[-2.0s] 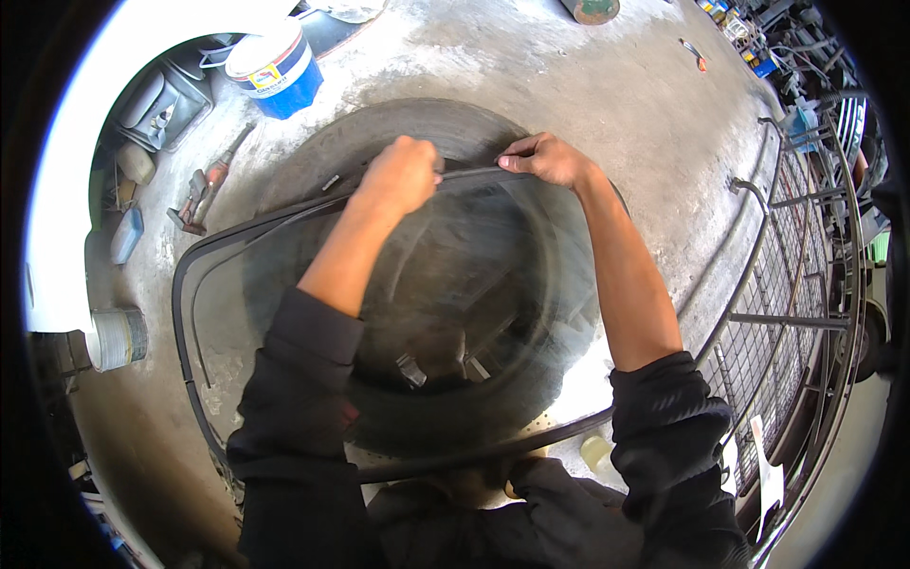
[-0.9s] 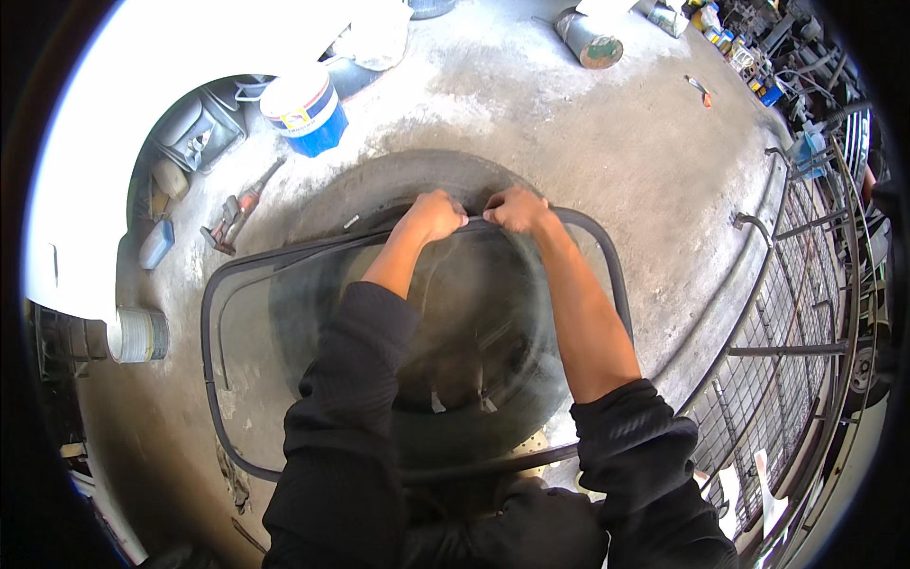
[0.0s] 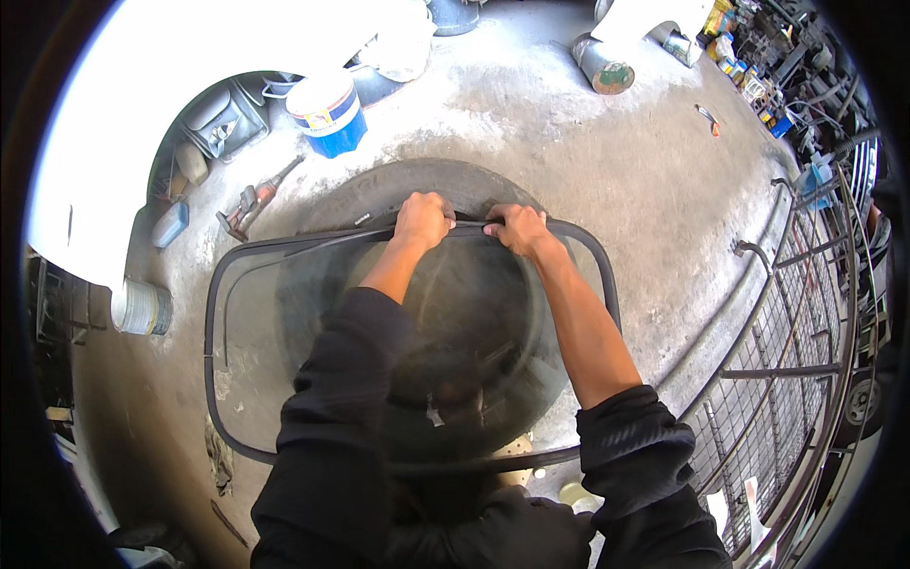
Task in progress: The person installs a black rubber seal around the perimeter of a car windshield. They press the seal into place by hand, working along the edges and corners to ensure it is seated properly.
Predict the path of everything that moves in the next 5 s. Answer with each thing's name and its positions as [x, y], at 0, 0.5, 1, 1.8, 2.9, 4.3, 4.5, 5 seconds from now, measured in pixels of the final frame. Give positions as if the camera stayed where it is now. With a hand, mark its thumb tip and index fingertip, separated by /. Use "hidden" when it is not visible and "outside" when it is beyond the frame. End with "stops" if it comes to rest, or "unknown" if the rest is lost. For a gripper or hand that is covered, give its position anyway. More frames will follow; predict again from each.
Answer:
black rubber windshield seal: [429, 229] [423, 230] [418, 234] [408, 234] [431, 233] [426, 233] [426, 234] [436, 235]
left hand: [449, 222]/[449, 218] [445, 228]/[449, 222] [467, 225]/[468, 221] [428, 239]/[423, 222] [427, 240]/[422, 223] [426, 238]/[421, 221] [436, 238]/[429, 223] [481, 232]/[475, 227]
right hand: [486, 229]/[490, 221] [495, 225]/[490, 217] [494, 229]/[492, 220] [479, 226]/[487, 221] [442, 227]/[458, 225] [504, 220]/[503, 207] [564, 215]/[575, 212] [546, 222]/[569, 233]

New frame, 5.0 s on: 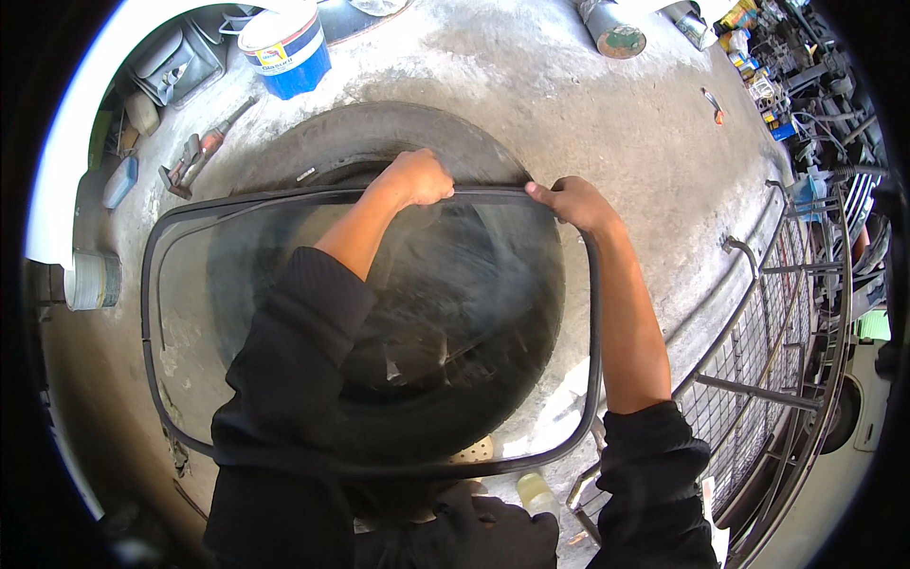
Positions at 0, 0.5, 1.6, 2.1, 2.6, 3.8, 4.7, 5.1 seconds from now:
glass car windshield: [378, 321] [368, 326] [346, 329] [342, 327] [339, 331] [344, 330] [358, 326] [349, 329]
black rubber windshield seal: [391, 195] [372, 186] [353, 192] [351, 190] [355, 188] [360, 190] [370, 188] [361, 188]
left hand: [446, 195]/[439, 187] [497, 183]/[480, 184] [370, 188]/[372, 177] [373, 184]/[376, 177] [365, 194]/[370, 180] [377, 192]/[372, 182] [389, 182]/[372, 180] [352, 183]/[347, 186]
right hand: [526, 189]/[551, 204] [515, 186]/[546, 194] [438, 186]/[447, 174] [422, 188]/[430, 178] [413, 184]/[421, 177] [408, 186]/[426, 179] [398, 187]/[399, 185] [411, 184]/[433, 186]

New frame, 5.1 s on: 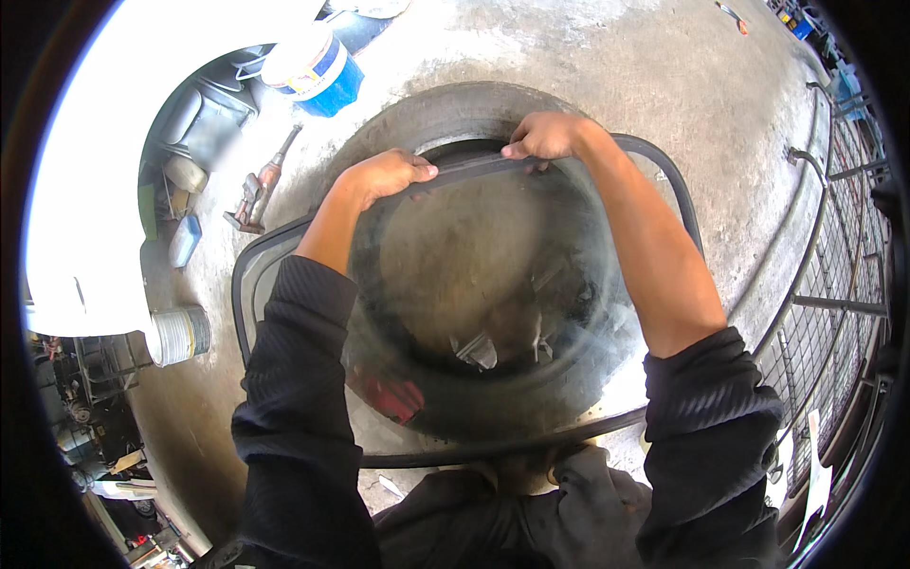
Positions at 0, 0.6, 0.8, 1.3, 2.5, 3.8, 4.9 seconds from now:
glass car windshield: [466, 307] [459, 309] [462, 306] [455, 308] [441, 315] [442, 314] [464, 317]
black rubber windshield seal: [448, 171] [429, 181] [431, 179] [420, 182] [404, 185] [405, 185] [442, 185]
left hand: [438, 168]/[432, 173] [448, 166]/[442, 174] [433, 171]/[428, 169] [431, 172]/[424, 171] [399, 177]/[395, 175] [397, 183]/[401, 174] [425, 180]/[419, 185]
right hand: [497, 155]/[516, 154] [459, 166]/[471, 166] [452, 166]/[462, 164] [452, 166]/[462, 166] [440, 165]/[458, 154] [424, 170]/[441, 171] [445, 177]/[461, 174]

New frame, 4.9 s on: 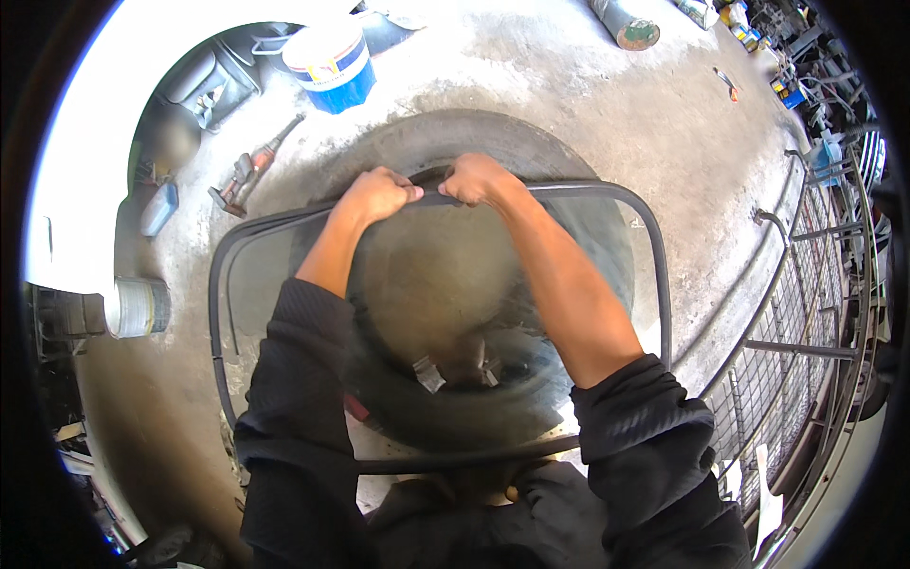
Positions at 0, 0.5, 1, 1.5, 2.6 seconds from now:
glass car windshield: [438, 327] [444, 322] [436, 317] [424, 322] [403, 321]
black rubber windshield seal: [434, 198] [435, 193] [424, 186] [412, 187] [380, 189]
left hand: [421, 190]/[411, 195] [421, 188]/[406, 184] [442, 222]/[410, 176] [455, 226]/[407, 178] [341, 193]/[347, 178]
right hand: [438, 190]/[452, 190] [433, 188]/[443, 183] [552, 187]/[561, 159] [529, 196]/[538, 160] [392, 193]/[402, 179]

